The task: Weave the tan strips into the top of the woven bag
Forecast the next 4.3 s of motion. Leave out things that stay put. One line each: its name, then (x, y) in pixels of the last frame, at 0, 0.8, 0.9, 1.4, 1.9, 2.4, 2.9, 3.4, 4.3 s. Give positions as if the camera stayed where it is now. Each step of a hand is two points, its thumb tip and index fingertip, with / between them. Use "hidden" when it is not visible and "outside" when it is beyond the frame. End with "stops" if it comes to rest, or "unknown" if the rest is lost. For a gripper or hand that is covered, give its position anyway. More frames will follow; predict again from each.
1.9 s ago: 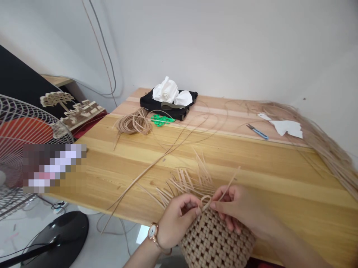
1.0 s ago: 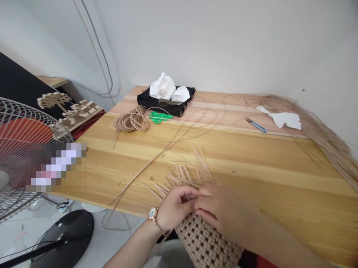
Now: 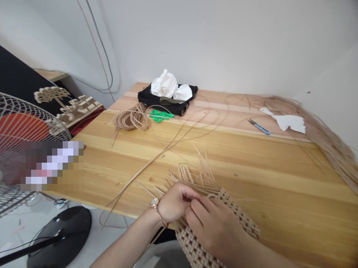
tan woven bag: (210, 237) (208, 239) (208, 239) (209, 240) (211, 242) (211, 241) (212, 243) (212, 244) (215, 246)
left hand: (202, 212)/(208, 213) (204, 212)/(211, 210) (205, 212)/(211, 208) (208, 215)/(213, 213) (213, 211)/(211, 217) (207, 197)/(208, 213) (206, 199)/(206, 214) (210, 216)/(204, 213) (212, 215)/(211, 221)
right hand: (194, 217)/(189, 217) (202, 217)/(197, 220) (208, 216)/(201, 218) (217, 221)/(209, 212) (217, 216)/(211, 216) (222, 215)/(219, 218) (216, 202)/(212, 208) (214, 200)/(211, 203) (212, 207)/(211, 198)

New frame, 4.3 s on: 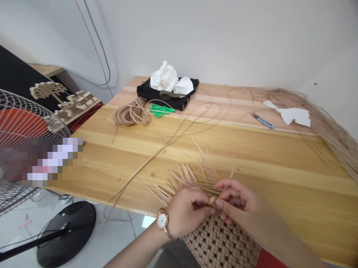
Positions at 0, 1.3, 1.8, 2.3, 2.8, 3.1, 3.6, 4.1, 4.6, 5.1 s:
tan woven bag: (219, 240) (218, 235) (217, 236) (218, 238) (218, 234) (217, 231) (221, 228) (221, 231) (222, 231) (222, 235)
left hand: (215, 209)/(214, 215) (216, 209)/(209, 210) (215, 209)/(211, 210) (215, 210)/(210, 217) (211, 210)/(208, 214) (213, 210)/(206, 213) (215, 212)/(208, 213) (208, 189)/(206, 212) (205, 190)/(210, 206) (207, 196)/(209, 212)
right hand: (215, 201)/(214, 192) (224, 217)/(219, 203) (220, 216)/(224, 219) (214, 206)/(218, 201) (210, 207)/(209, 205) (218, 196)/(204, 194) (217, 195)/(220, 200) (211, 195)/(214, 201) (224, 187)/(222, 195) (223, 189)/(222, 196)

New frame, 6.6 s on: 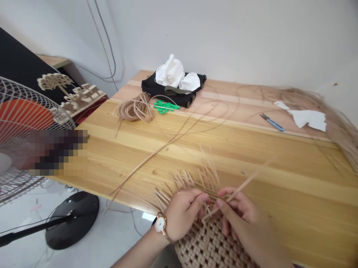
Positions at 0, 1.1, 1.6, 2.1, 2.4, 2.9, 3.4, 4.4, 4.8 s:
tan woven bag: (213, 243) (222, 250) (222, 249) (221, 247) (222, 247) (224, 246) (224, 248) (221, 247) (220, 250)
left hand: (207, 195)/(210, 211) (208, 206)/(209, 228) (205, 208)/(215, 215) (205, 207)/(214, 217) (208, 209)/(214, 222) (211, 213)/(212, 226) (211, 213)/(214, 226) (205, 205)/(205, 220) (211, 209)/(210, 223)
right hand: (217, 199)/(216, 199) (213, 212)/(209, 221) (215, 211)/(211, 223) (219, 199)/(221, 215) (226, 190)/(220, 200) (245, 178)/(237, 186) (227, 201)/(224, 190) (231, 210)/(233, 219) (231, 214)/(226, 223)

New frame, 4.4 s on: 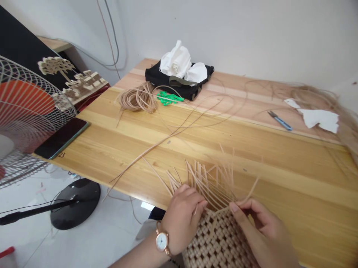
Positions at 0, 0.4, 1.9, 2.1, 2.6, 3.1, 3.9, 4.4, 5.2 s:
tan woven bag: (218, 240) (218, 244) (218, 246) (218, 246) (216, 245) (206, 244) (209, 248) (213, 234) (213, 233)
left hand: (205, 200)/(204, 213) (210, 203)/(209, 217) (226, 236)/(222, 226) (224, 234)/(222, 227) (210, 219)/(212, 218) (202, 219)/(206, 223) (212, 244)/(213, 230) (216, 218)/(215, 213) (209, 212)/(210, 207)
right hand: (231, 206)/(232, 214) (232, 210)/(225, 218) (229, 229)/(226, 237) (227, 224)/(227, 234) (220, 223)/(217, 231) (217, 235)/(212, 241) (234, 241)/(225, 242) (220, 208)/(220, 215) (211, 210)/(211, 214)

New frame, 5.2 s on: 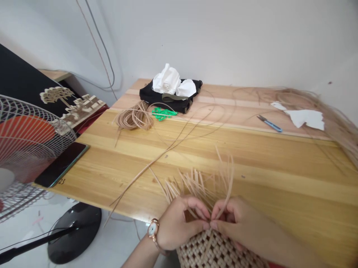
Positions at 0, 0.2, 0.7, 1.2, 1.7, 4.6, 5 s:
tan woven bag: (217, 249) (215, 250) (198, 239) (215, 230) (222, 233) (218, 245) (216, 224)
left hand: (211, 226)/(211, 220) (209, 228)/(208, 222) (192, 208)/(197, 215) (191, 184)/(187, 174) outside/(213, 210) (211, 252)/(181, 195) (203, 222)/(174, 185)
right hand: (213, 224)/(214, 228) (213, 222)/(213, 229) (208, 231)/(202, 239) (214, 209)/(213, 214) (222, 202)/(221, 209) (247, 232)/(247, 232) (232, 195)/(232, 197)

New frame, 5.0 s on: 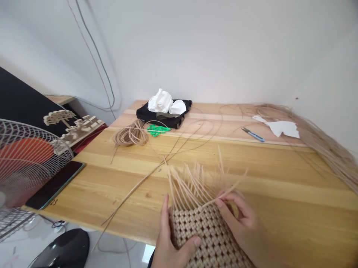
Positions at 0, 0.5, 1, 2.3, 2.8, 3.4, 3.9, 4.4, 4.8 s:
tan woven bag: (206, 234) (210, 232) (210, 229) hidden (206, 218) (207, 227) (209, 228) (203, 234) (201, 236)
blue thread snips: (254, 135) (254, 135) (254, 135) (253, 133) (270, 169) (242, 194) (256, 200) (226, 217) (218, 216)
left hand: (194, 233)/(167, 198) (202, 221)/(198, 201) (198, 207)/(200, 209) unknown
right hand: (219, 203)/(219, 205) (213, 196)/(212, 201) (205, 191)/(210, 204) (250, 133)/(253, 137) (272, 161)/(261, 164) (243, 202)/(233, 197) (260, 211)/(248, 204) (229, 209)/(221, 225) (221, 208)/(214, 222)

